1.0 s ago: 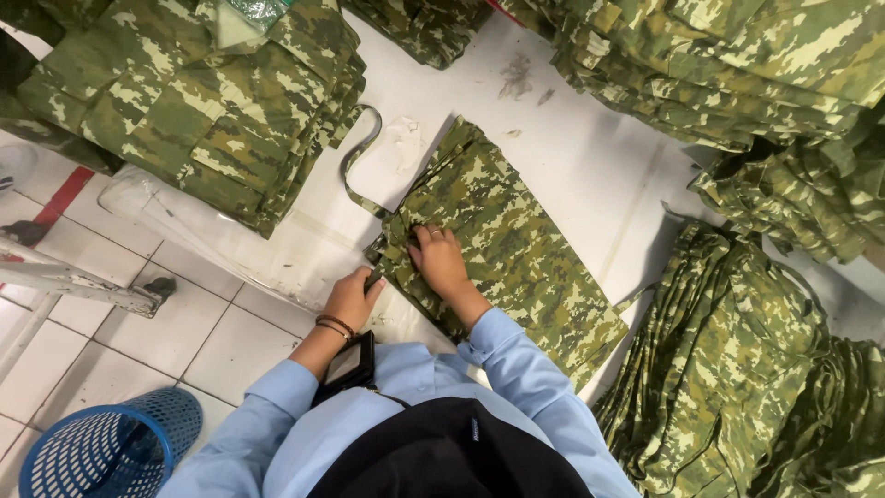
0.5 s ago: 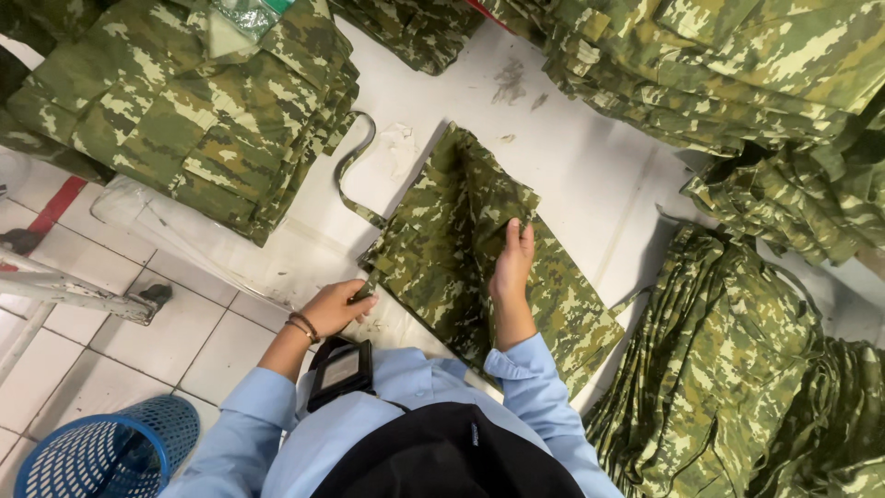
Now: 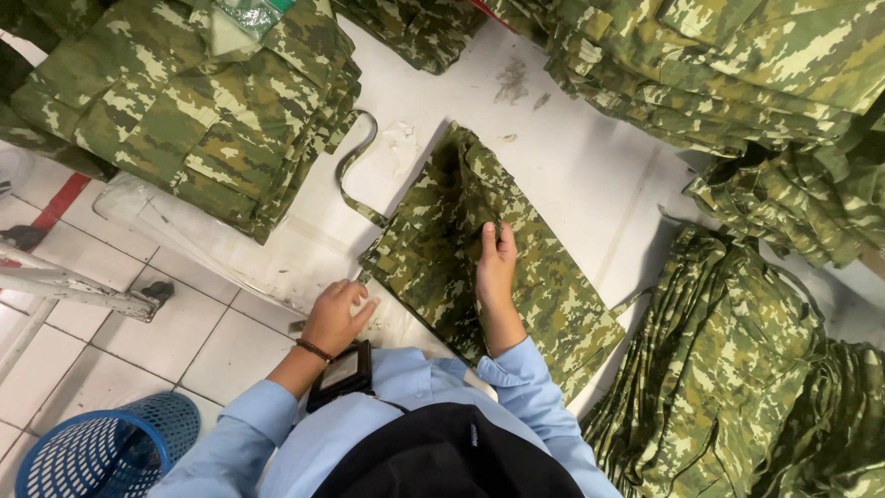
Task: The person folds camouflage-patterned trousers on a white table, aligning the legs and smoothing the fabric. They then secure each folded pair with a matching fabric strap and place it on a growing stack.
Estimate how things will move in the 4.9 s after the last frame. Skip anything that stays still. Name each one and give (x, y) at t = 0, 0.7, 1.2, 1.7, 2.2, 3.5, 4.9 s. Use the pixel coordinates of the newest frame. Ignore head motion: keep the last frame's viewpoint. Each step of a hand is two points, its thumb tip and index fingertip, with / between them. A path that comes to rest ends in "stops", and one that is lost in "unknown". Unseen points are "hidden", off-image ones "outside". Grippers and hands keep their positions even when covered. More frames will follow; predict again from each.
folded camouflage trousers: (491, 263) (498, 254) (507, 261) (506, 256) (500, 259) (510, 253) (518, 251)
camouflage fabric strap: (342, 169) (342, 169) (342, 169) (342, 169) (342, 169) (351, 220) (404, 245)
left hand: (373, 301)/(362, 294) (393, 262)/(390, 257) (417, 249)/(413, 244) (403, 253)/(400, 249) (416, 209)/(415, 212) (382, 243)/(383, 232) (366, 254)/(375, 274)
right hand: (492, 230)/(487, 227) (419, 254)/(415, 244) (439, 250)/(434, 240) (437, 249)/(421, 241) (406, 278)/(408, 267) (451, 231)/(464, 224) (449, 236)/(449, 233)

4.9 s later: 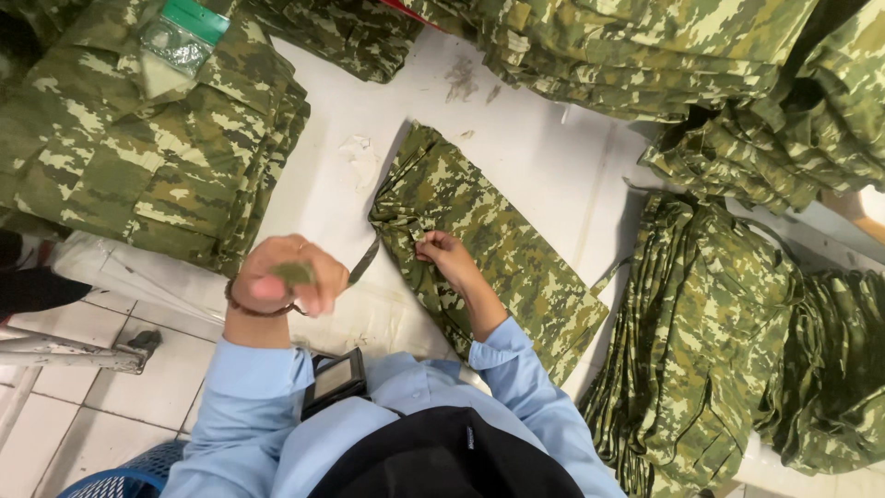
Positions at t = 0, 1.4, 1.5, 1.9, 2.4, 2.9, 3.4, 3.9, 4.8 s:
folded camouflage trousers: (484, 255) (478, 258) (474, 256) (479, 258) (480, 261) (468, 269) (459, 269) (471, 267) (469, 276)
camouflage fabric strap: (354, 274) (332, 281) (330, 293) (354, 275) hidden hidden hidden hidden hidden
left hand: (322, 286)/(336, 304) (357, 248)/(342, 263) (369, 245)/(361, 259) (386, 210)/(377, 221) (404, 138)/(408, 144) (403, 233)/(378, 198) (385, 197)/(366, 189) (403, 193)/(382, 171) (386, 246)/(366, 221)
right hand: (420, 247)/(420, 245) (384, 261)/(383, 244) (396, 263)/(393, 242) (385, 275)/(383, 237) (368, 291)/(365, 262) (562, 278)/(576, 264) (547, 307)/(563, 301) (586, 314)/(608, 330) (559, 351)/(576, 363)

